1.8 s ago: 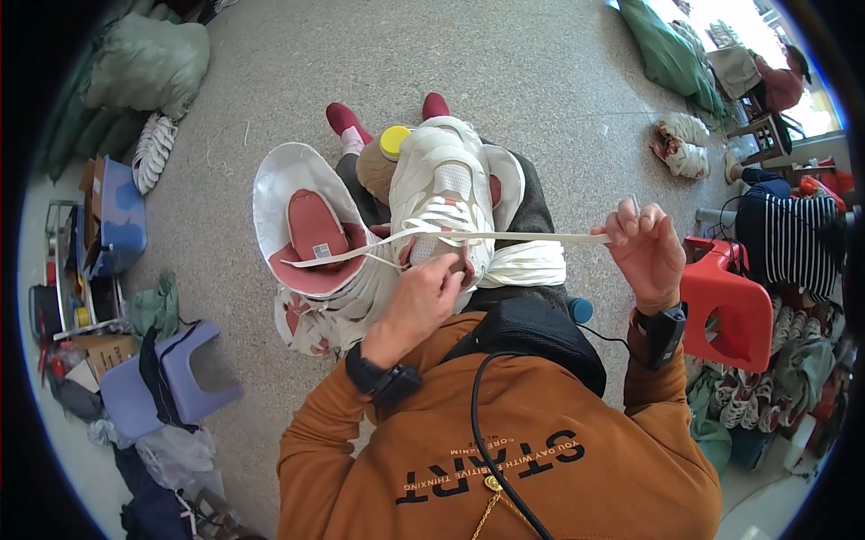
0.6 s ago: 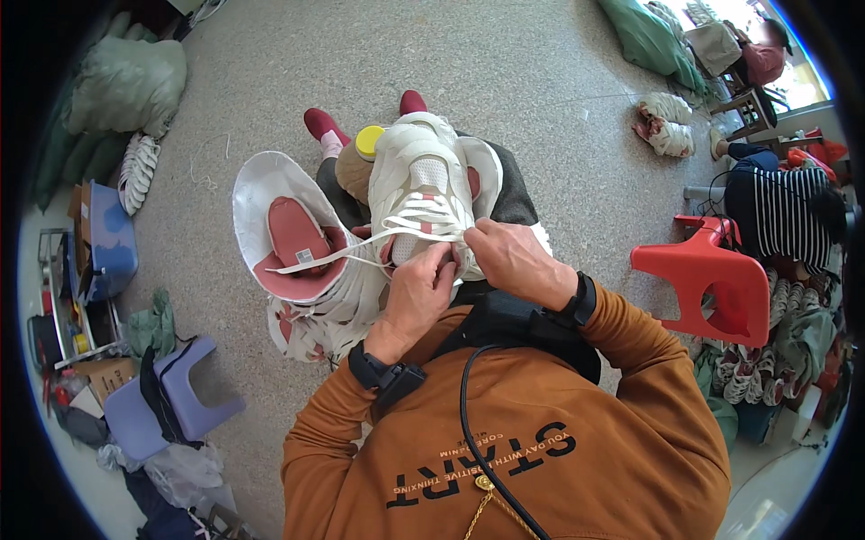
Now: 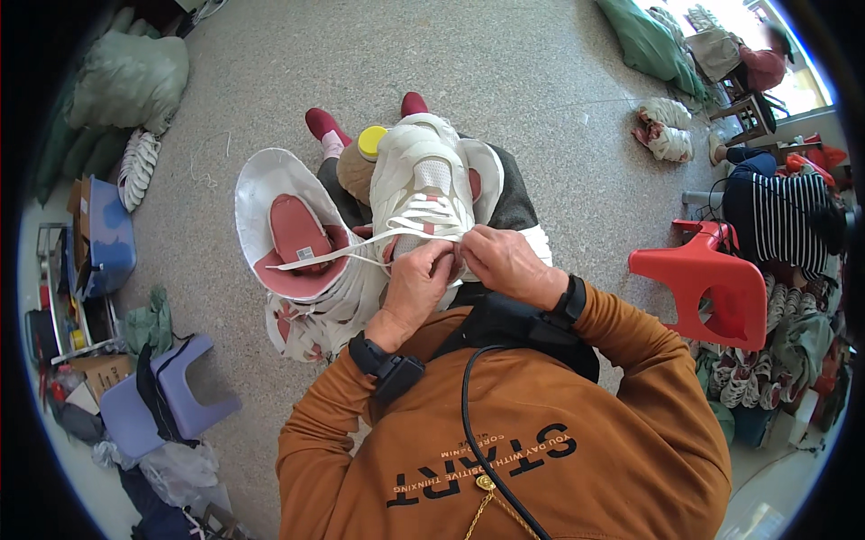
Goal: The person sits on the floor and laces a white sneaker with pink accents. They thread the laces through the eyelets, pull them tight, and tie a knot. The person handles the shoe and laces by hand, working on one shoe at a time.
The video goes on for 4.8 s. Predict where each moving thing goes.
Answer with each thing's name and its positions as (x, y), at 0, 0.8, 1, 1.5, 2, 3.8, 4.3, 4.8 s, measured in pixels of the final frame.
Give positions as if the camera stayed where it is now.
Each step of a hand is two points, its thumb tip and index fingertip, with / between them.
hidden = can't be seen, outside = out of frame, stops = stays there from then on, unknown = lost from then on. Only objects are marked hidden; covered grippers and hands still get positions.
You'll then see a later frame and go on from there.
white flat shoelace: (422, 231) (417, 233) (411, 231) (429, 238) (423, 231) (405, 233) (406, 223) (414, 213)
left hand: (452, 255)/(455, 250) (411, 280)/(406, 278) (400, 259)/(394, 255) (412, 230)/(398, 199) (436, 268)/(430, 256) (310, 277)/(315, 262) (370, 240)/(368, 236) (381, 224)/(381, 223)
right hand: (468, 253)/(474, 248) (453, 254)/(453, 237) (450, 245)/(447, 237) (481, 273)/(466, 270) (454, 278)/(469, 258) (459, 216)/(452, 210) (478, 178)/(469, 166) (418, 258)/(403, 245)

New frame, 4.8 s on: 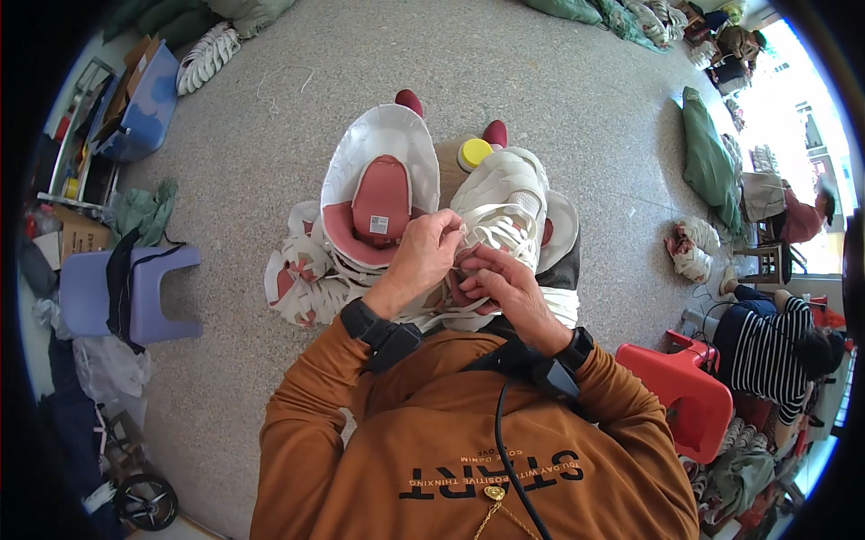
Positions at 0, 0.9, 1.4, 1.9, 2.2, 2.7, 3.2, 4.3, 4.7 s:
white and pink sneaker upper: (500, 227) (501, 232) (502, 232) (505, 233) (504, 232) (505, 231) (507, 233) (510, 218) (407, 175)
white flat shoelace: (495, 235) (494, 252) (494, 256) (492, 260) (492, 257) (490, 256) (494, 262) (486, 217) hidden
left hand: (459, 231)/(458, 229) (463, 252)/(461, 250) (466, 237)/(462, 233) (463, 249)/(461, 234) (461, 246)/(457, 241) (457, 235)/(456, 233) (455, 238)/(454, 235) (412, 263)/(409, 258) (413, 287)/(415, 255)
right hand: (483, 276)/(469, 258) (504, 306)/(505, 308) (533, 321)/(533, 321) (533, 309)/(532, 298) (524, 289)/(524, 275) (515, 292)/(516, 281) (534, 300)/(521, 298) (556, 183)/(528, 174) (384, 224)/(366, 214)

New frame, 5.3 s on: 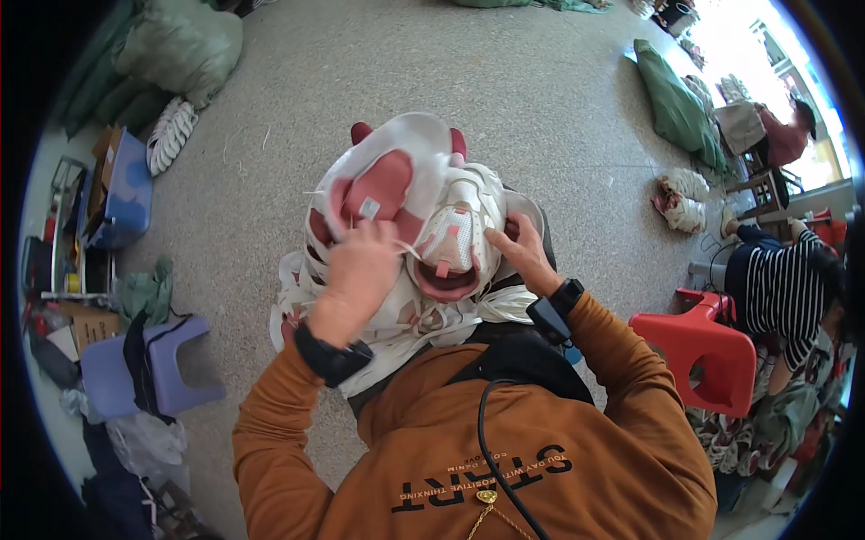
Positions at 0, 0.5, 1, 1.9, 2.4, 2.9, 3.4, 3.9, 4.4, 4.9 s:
white and pink sneaker upper: (381, 186) (348, 191) (348, 191) (348, 191) (316, 305) (370, 225) (379, 221) (387, 238) stops
white and pink sneaker upper: (456, 236) (462, 242) (486, 185) (489, 248) (498, 250) (478, 251) (479, 247) (478, 254) (497, 267) (497, 267)
white flat shoelace: hidden hidden hidden hidden hidden hidden hidden hidden (568, 321) (564, 228)
stack of laced white sneaker uppers: (358, 263) (347, 278) (347, 278) (347, 278) (404, 336) (391, 327) (378, 297) (402, 328) (465, 394) (465, 394)
stack of unlaced white sneaker uppers: (487, 202) (487, 194) (513, 83) (489, 175) (498, 176) (478, 177) (481, 177) (489, 189) (506, 192) (506, 192)
left hand: (390, 257)/(382, 228) (416, 260)/(428, 214) (384, 245)/(379, 249) (421, 265)/(407, 274) (397, 339)/(407, 318) (432, 278)/(439, 262) (453, 285)/(453, 239) (429, 260)/(446, 227) (521, 344)/(528, 313) (433, 144)/(474, 141)
right hand: (489, 231)/(500, 216) (485, 219)/(471, 214) (519, 108)/(498, 91) (536, 229)/(520, 209) (523, 240)/(548, 204) (500, 238)/(517, 201) (509, 237)/(514, 202) (527, 310)/(526, 306) (579, 318)/(574, 325) (643, 311)/(633, 322)

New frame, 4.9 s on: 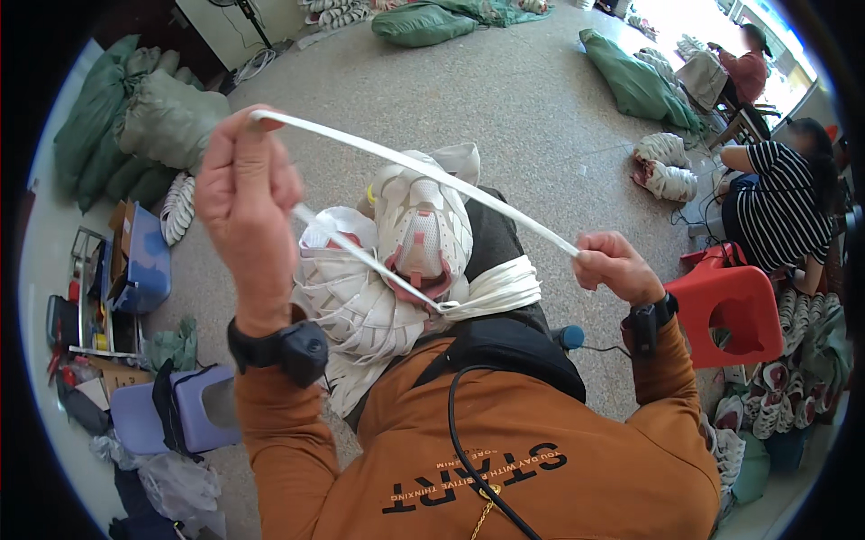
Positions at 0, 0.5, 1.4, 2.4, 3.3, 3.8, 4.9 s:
white flat shoelace: (419, 169) (580, 253) (366, 309) (362, 307) (360, 231) (448, 256) (562, 186)
left hand: (271, 132)/(300, 125) (361, 339)/(357, 343) (456, 264)/(451, 257) (468, 280)/(460, 267) (255, 254)/(262, 267) (426, 284)/(441, 292) (438, 317)/(447, 325)
right hand: (587, 246)/(584, 263) (679, 198)/(674, 211) (459, 233)/(459, 243) (452, 240)/(462, 236) (452, 237)/(458, 226) (499, 227)/(489, 225) (619, 157)/(608, 153)

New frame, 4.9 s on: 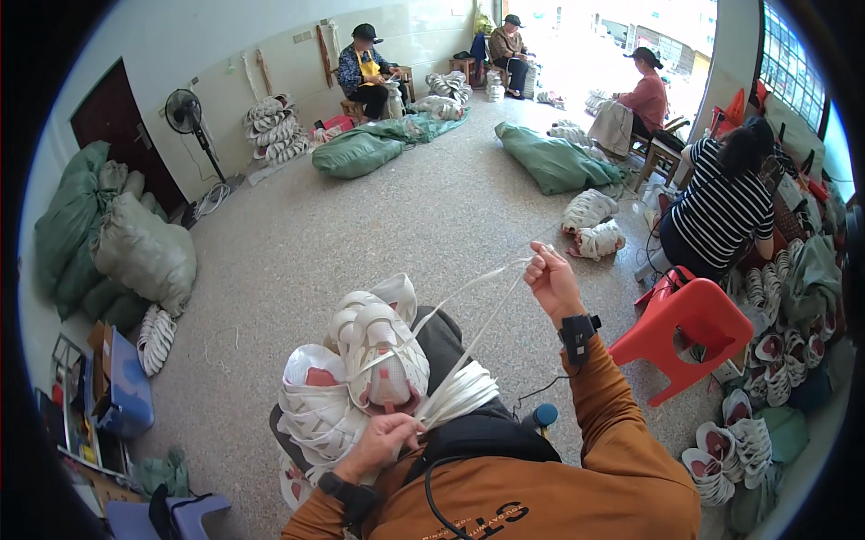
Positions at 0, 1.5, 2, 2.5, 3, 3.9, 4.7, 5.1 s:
white flat shoelace: (493, 290) (417, 352) (409, 354) (399, 373) (401, 373) (394, 371) stops
left hand: (413, 423)/(423, 429) (398, 383)/(398, 379) (401, 390)/(402, 381) (381, 352)/(377, 339) (382, 378)/(396, 359) (390, 367)/(389, 349) stops
right hand: (540, 247)/(530, 247) (414, 381)/(406, 374) (417, 356)/(417, 359) (413, 362)/(410, 366) (415, 355)/(413, 364) (408, 362)/(407, 369) stops

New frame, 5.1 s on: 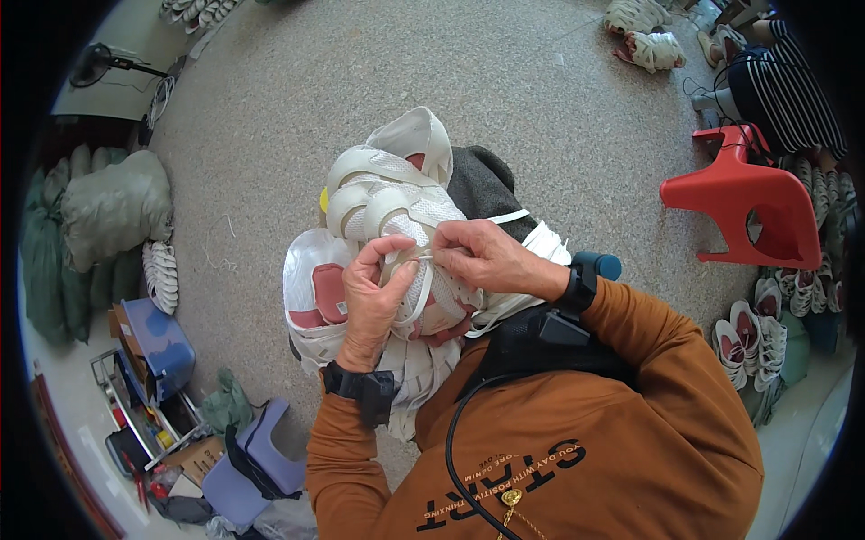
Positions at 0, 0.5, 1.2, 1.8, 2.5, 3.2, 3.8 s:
white and pink sneaker upper: (426, 267) (425, 269) (410, 279) (400, 296) (409, 277) (409, 277) (421, 265)
white flat shoelace: (424, 267) (424, 269) (418, 300) (435, 297) (349, 322) (432, 217) (447, 238)
left hand: (414, 264)/(411, 242) (411, 258)/(416, 239) (395, 245)/(416, 224) (430, 312)/(419, 293) (261, 345)/(279, 322) (331, 295)/(331, 290) (396, 252)/(396, 250)
right hand: (439, 257)/(442, 261) (431, 255)/(435, 248) (421, 259)/(417, 251) (332, 256)/(329, 247) (372, 194)/(366, 197) (557, 131)/(542, 146) (548, 183)/(538, 163)

